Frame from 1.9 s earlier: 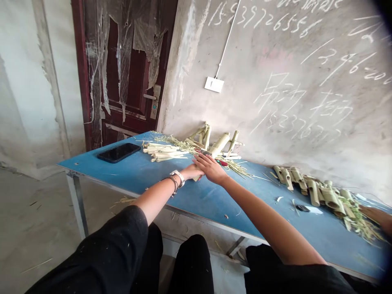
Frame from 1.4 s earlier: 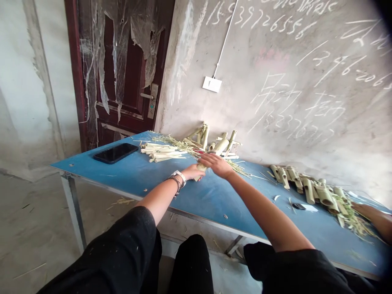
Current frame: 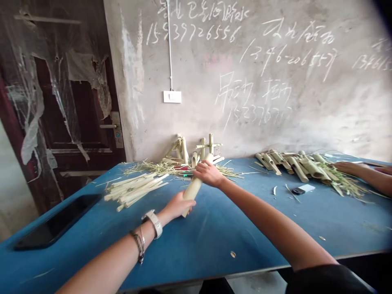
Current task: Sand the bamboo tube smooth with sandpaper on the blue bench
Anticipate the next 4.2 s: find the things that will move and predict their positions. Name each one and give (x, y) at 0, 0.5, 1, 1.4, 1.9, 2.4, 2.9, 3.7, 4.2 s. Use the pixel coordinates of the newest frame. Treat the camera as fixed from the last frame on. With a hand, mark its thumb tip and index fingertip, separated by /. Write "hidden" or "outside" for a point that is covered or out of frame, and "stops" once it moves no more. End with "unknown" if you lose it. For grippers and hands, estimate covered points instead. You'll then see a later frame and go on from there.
thick pale bamboo tube: (197, 183) (195, 192) (200, 194) (200, 197) (200, 197) (198, 195) (194, 192) stops
dark gray sandpaper piece: hidden hidden (197, 179) (189, 189) (189, 184) (206, 170) (207, 182) (197, 193) (197, 190)
left hand: (195, 200)/(194, 199) (182, 202)/(180, 194) (187, 192)/(186, 190) (187, 185)/(181, 198) (189, 191)/(185, 202) (183, 206)/(184, 192) (182, 196)/(182, 194) (184, 195)/(184, 194) (182, 194)/(180, 195)
right hand: (194, 176)/(194, 177) (200, 197)/(195, 187) (200, 177)/(195, 181) (192, 186)/(188, 191) (194, 185)/(191, 189) (207, 173)/(200, 172) (204, 185)/(198, 181) (197, 203)/(189, 184) (197, 200)/(190, 184)

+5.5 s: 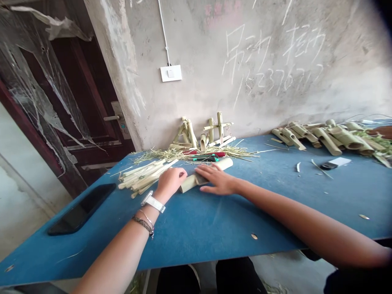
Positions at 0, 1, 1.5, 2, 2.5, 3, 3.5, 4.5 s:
dark gray sandpaper piece: (203, 177) (204, 176) (210, 165) (200, 179) (200, 180) (200, 180) (209, 178) (221, 165)
left hand: (185, 175)/(187, 179) (187, 174)/(182, 177) (188, 175)/(190, 178) (194, 187)/(192, 177) (196, 190)/(194, 182) (194, 190)/(195, 177) stops
right hand: (202, 188)/(197, 168) (209, 178)/(204, 164) (216, 167)/(220, 172) (205, 183)/(197, 173) (203, 183)/(195, 174) (207, 185)/(194, 175) (213, 181)/(200, 174) (221, 167)/(210, 166)

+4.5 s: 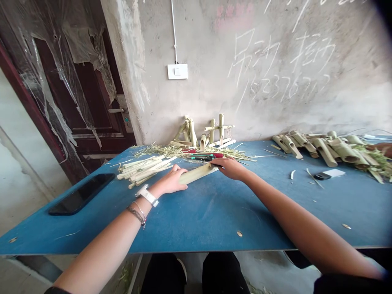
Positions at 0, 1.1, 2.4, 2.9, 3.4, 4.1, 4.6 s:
thick pale bamboo tube: (202, 171) (193, 155) (194, 194) (192, 194) (192, 194) (185, 193) (186, 190)
dark gray sandpaper piece: (216, 165) hidden hidden hidden hidden (186, 183) (192, 202)
left hand: (187, 187)/(189, 173) (204, 157)/(199, 153) outside/(209, 247) unknown
right hand: (217, 167)/(206, 165) (219, 163)/(212, 163) (198, 181)/(187, 182) (198, 181)/(187, 180) (200, 180)/(189, 180) (194, 184)/(178, 181) (204, 193)/(185, 188)

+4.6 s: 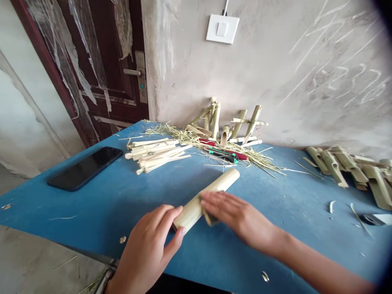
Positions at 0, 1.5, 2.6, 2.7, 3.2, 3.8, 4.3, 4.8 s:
dark gray sandpaper piece: (210, 214) (225, 183) (204, 212) (221, 181) (202, 212) (210, 193) (240, 166) (246, 176)
left hand: (181, 225)/(184, 210) (183, 228)/(184, 212) (180, 225)/(182, 212) (179, 223)/(179, 212) (175, 218)/(172, 220) (177, 219)/(170, 233) (182, 226)/(168, 241) (178, 229)/(173, 241)
right hand: (225, 206)/(204, 195) (231, 201)/(209, 191) (227, 204)/(201, 193) (232, 196)/(206, 184) (223, 200)/(199, 190) (222, 208)/(193, 200) (255, 170)/(236, 163) (237, 156)/(237, 152)

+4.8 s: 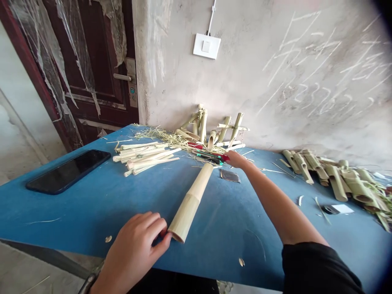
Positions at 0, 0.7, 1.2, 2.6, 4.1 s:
thick pale bamboo tube: (193, 199) (190, 199) (193, 202) (204, 207) (206, 210)
red-handled knife: (225, 158) (234, 152) (217, 217) (227, 211) (225, 225)
left hand: (163, 228)/(159, 239) (164, 226)/(157, 237) (170, 231)/(174, 240) (182, 242)/(186, 252) (185, 239)/(189, 251)
right hand: (222, 159)/(223, 155) (237, 156)/(237, 152) (219, 211)/(215, 204) (232, 206)/(227, 204) (233, 212)/(226, 210)

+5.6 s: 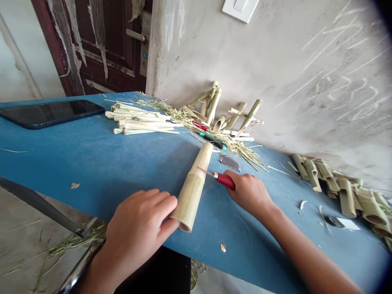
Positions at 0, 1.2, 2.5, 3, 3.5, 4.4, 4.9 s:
red-handled knife: (222, 179) (216, 189) (218, 190) (217, 189) (217, 192) (219, 182) (217, 189)

